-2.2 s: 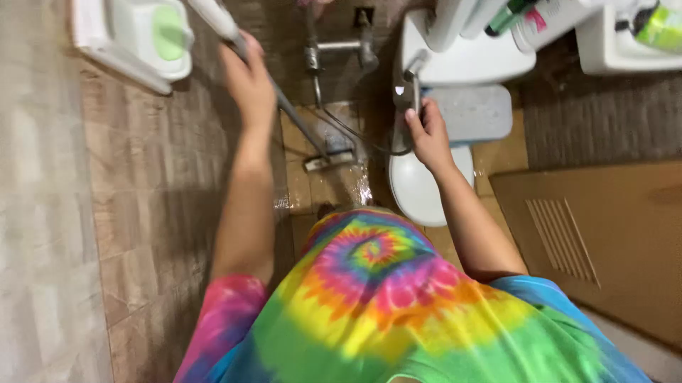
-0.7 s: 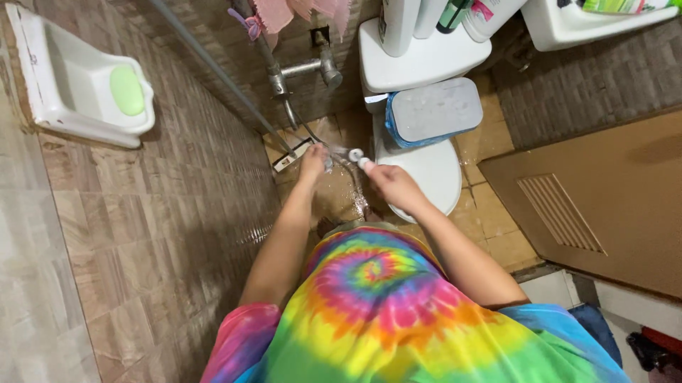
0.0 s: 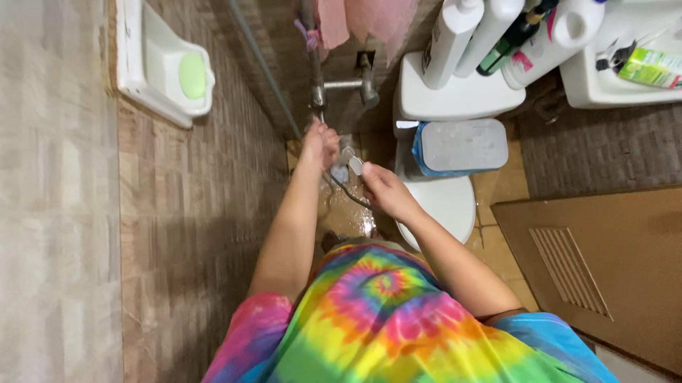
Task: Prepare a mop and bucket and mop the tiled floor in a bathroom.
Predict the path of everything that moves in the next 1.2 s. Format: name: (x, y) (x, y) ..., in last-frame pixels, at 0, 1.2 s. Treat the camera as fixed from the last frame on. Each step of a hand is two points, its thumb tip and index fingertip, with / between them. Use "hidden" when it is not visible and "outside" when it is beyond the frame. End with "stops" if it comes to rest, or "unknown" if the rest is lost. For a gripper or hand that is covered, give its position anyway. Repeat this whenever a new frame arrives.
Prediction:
handheld bidet sprayer with hose: (360, 170) outside
left hand: (315, 118)/(322, 129) (277, 42)/(274, 26)
right hand: (366, 166)/(367, 187) outside

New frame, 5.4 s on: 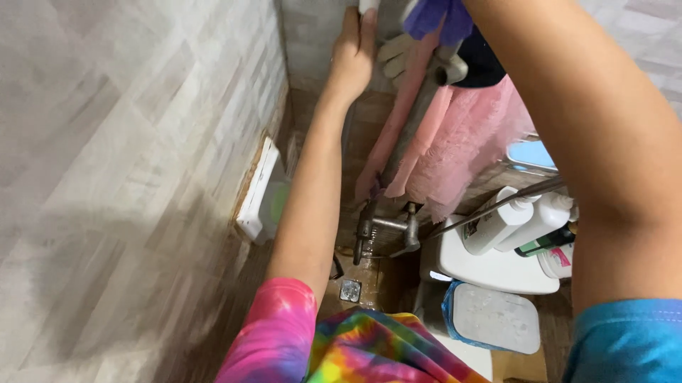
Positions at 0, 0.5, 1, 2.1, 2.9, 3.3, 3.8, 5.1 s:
long-handled floor brush: (348, 122) (352, 125) (337, 148) (338, 182) (338, 182) (338, 182) (338, 182) hidden
left hand: (369, 12)/(368, 9) (372, 25)/(368, 23) (348, 63)/(348, 68) (403, 285)/(403, 278) outside outside outside outside

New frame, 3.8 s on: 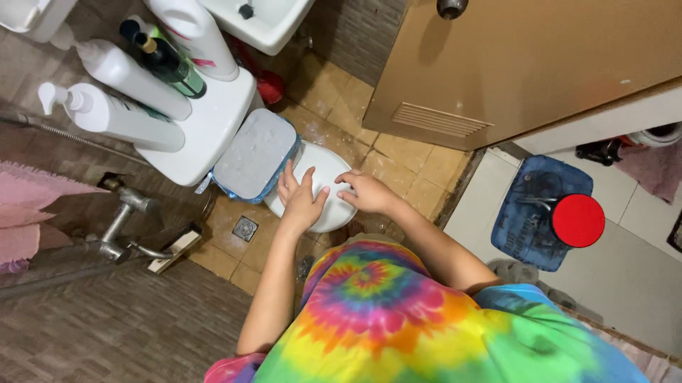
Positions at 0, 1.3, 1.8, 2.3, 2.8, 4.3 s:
left hand: (328, 189)/(313, 168) (427, 115)/(406, 101) (467, 108)/(453, 97) (544, 100)/(539, 98) (597, 109)/(594, 110) outside
right hand: (339, 195)/(338, 181) (444, 88)/(447, 98) (479, 108)/(478, 104) (539, 120)/(537, 120) (593, 126)/(591, 125) outside

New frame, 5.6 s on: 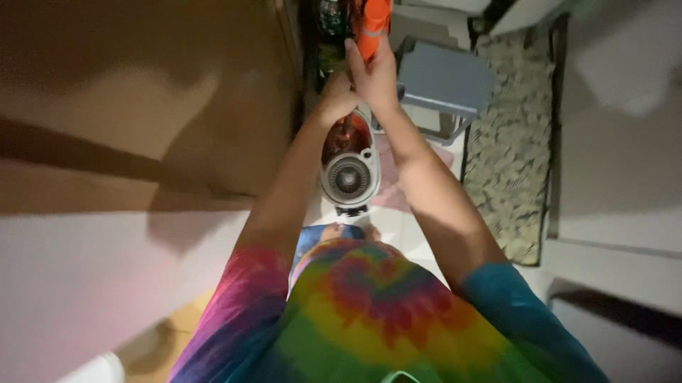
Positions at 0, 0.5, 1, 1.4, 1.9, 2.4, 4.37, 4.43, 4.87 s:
orange-handled spin mop: (358, 72) (362, 69) (351, 79) (348, 35) (353, 7) (343, 1) hidden hidden (395, 72)
left hand: (375, 85)/(371, 61) (373, 79)/(362, 53) (354, 71)/(346, 58) (349, 39)/(343, 35) (356, 31)/(351, 26) (348, 26)/(341, 24) (342, 117)/(338, 117) (340, 121)/(337, 120) (341, 113)/(347, 121)
right hand: (349, 43)/(358, 30) (348, 46)/(365, 19) (358, 69)/(357, 41) outside/(377, 9) outside outside unknown

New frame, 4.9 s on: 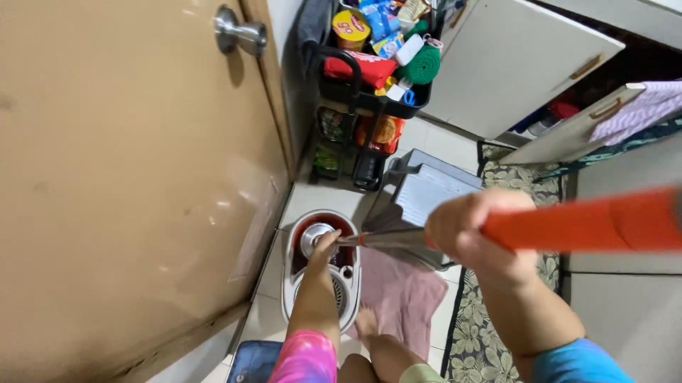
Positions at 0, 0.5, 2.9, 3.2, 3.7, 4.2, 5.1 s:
orange-handled spin mop: (416, 238) (434, 246) hidden (319, 259) (323, 247) (327, 236) (326, 208)
left hand: (341, 226)/(346, 235) (339, 224)/(337, 237) (310, 219)/(297, 207) (250, 272)/(244, 258) (175, 315)/(175, 295) (175, 313)/(177, 295) (167, 297)/(172, 282)
right hand: (465, 240)/(476, 248) (534, 227)/(542, 227) unknown

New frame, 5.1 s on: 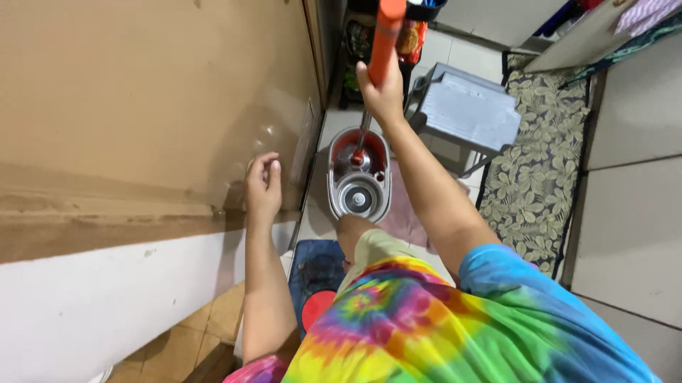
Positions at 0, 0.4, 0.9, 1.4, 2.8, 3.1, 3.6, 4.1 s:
orange-handled spin mop: (373, 96) (380, 99) (373, 116) (371, 117) (370, 80) (371, 80) (373, 83) (378, 88)
left hand: (275, 163)/(275, 155) (263, 157)/(263, 150) (275, 160)/(276, 155) (378, 105)/(368, 78) (392, 57)/(376, 40) (392, 57)/(376, 39) (396, 57)/(381, 41) (404, 59)/(388, 43)
right hand: (360, 64)/(374, 58) (371, 60)/(382, 67) (358, 93)/(369, 101) (354, 101)/(359, 97) (357, 65)/(356, 60) (357, 66)/(357, 58) (362, 62)/(361, 56) (368, 61)/(368, 54)

